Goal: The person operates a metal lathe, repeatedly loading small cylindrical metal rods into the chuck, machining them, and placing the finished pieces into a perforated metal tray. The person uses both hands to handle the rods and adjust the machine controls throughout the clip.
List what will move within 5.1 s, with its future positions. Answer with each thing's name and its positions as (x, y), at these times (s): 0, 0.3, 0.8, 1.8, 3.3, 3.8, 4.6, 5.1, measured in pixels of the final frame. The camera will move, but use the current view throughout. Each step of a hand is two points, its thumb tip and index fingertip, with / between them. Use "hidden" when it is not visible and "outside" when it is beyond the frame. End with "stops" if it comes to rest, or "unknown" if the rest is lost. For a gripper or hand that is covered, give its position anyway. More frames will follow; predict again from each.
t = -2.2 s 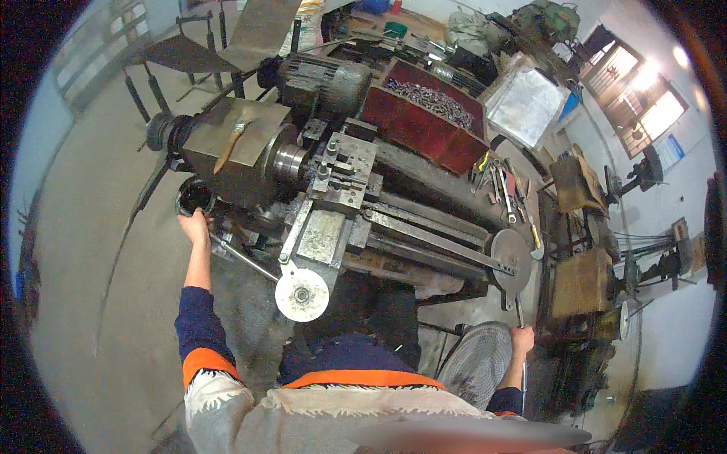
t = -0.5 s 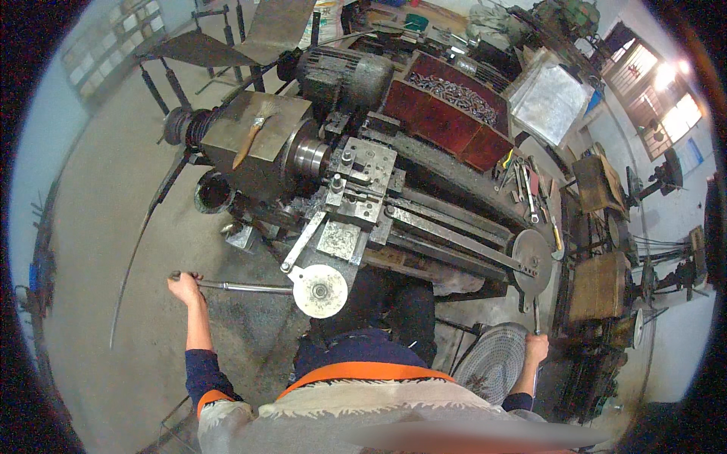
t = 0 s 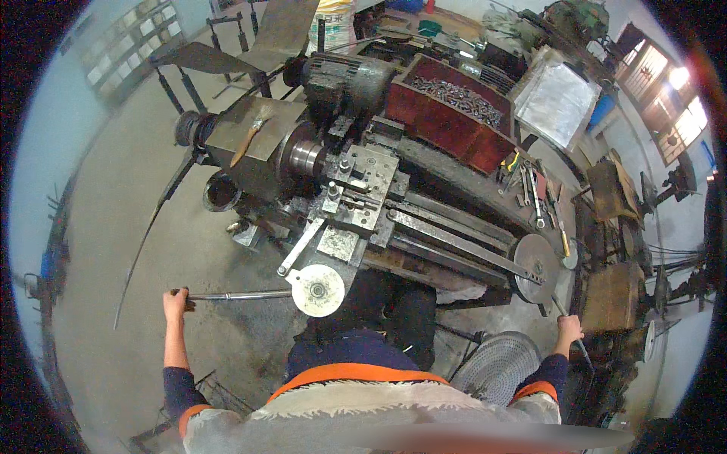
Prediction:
long curved steel lever: (148, 233) (148, 233) (148, 233) (159, 263) (154, 249) (137, 223) (147, 222) (147, 222)
left hand: (184, 289)/(186, 293) (204, 249)/(200, 246) (253, 232)/(249, 234) (176, 268)/(170, 278) (181, 273)/(171, 268) (137, 244)/(136, 241) (247, 228)/(251, 226) (227, 229)/(229, 224)
right hand: (564, 320)/(572, 321) (551, 327)/(567, 320) (519, 336)/(525, 331) (328, 167)/(332, 157) (338, 170)/(336, 163) (342, 169)/(344, 164) (541, 283)/(541, 274) (553, 299)/(560, 289)

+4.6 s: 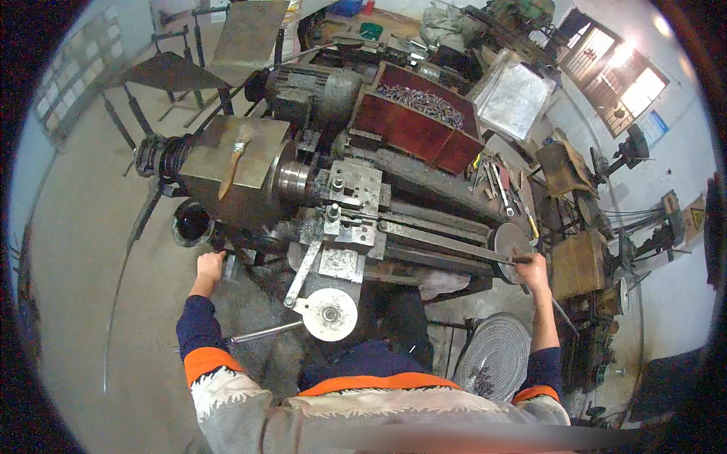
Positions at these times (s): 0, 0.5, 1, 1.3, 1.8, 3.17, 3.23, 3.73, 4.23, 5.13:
chrome feed lever with white disc: (257, 335) (257, 335) (240, 336) (241, 327) (239, 321) (251, 281) (252, 281) (244, 276) stops
steel feed lever with dark disc: (559, 304) (559, 304) (549, 302) (533, 315) (529, 316) (547, 309) (551, 301) stops
long curved steel lever: (124, 261) (124, 261) (124, 261) (124, 261) (124, 261) (124, 261) (124, 261) (124, 261) (124, 261) (123, 282)
steel lathe tool slide: (353, 202) (353, 202) (350, 204) (350, 204) (351, 203) (354, 187) stops
left hand: (219, 258)/(223, 255) (199, 263)/(199, 256) (176, 322)/(175, 322) (170, 306)/(168, 304) (169, 297)/(167, 292) (194, 234)/(187, 225) (193, 236)/(186, 227) (181, 250)/(181, 250) (223, 261)/(214, 258) (120, 297)/(114, 304)
right hand: (520, 266)/(519, 258) (530, 278)/(535, 267) (539, 301)/(544, 297) (529, 318)/(533, 318) (523, 323)/(531, 320) (539, 306)/(546, 305) (541, 296)/(546, 296) (525, 307)/(538, 299) (500, 313)/(502, 306) (315, 189)/(318, 182)

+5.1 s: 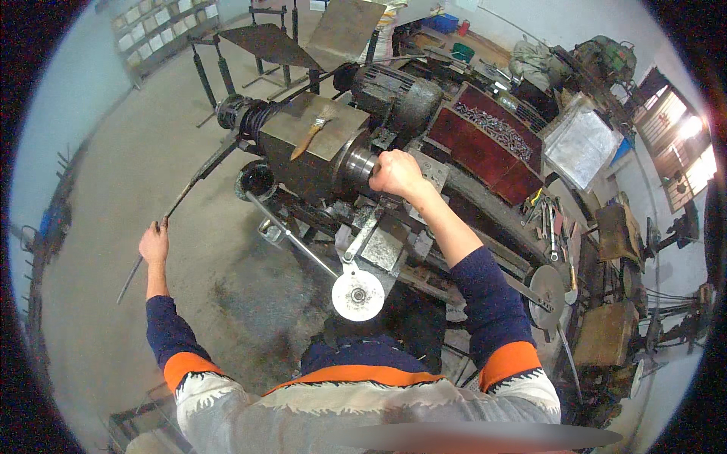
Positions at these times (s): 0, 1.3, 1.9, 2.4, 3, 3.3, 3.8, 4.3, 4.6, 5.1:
long curved steel lever: (174, 207) (210, 225) (210, 225) (210, 225) (210, 225) (210, 225) (210, 225) hidden hidden hidden
small cylindrical metal rod: (376, 170) (441, 293) (441, 286) (439, 285) (440, 288) (452, 268) hidden hidden hidden hidden
left hand: (164, 221)/(155, 226) (433, 299)/(445, 287) (436, 291)/(444, 283) (432, 289)/(440, 281) (433, 292)/(438, 286) (376, 255)/(381, 250) (316, 231)/(314, 220) (312, 215)/(300, 204) (306, 208)/(297, 198) (305, 208)/(301, 199)
right hand: (379, 178)/(383, 173) (446, 331)/(438, 303) (445, 321)/(438, 295) (440, 318)/(436, 294) (442, 318)/(436, 298) (461, 293)/(454, 270) (458, 218)/(460, 193) (455, 358)/(461, 350) (457, 386)/(465, 380) (470, 399)/(474, 401)

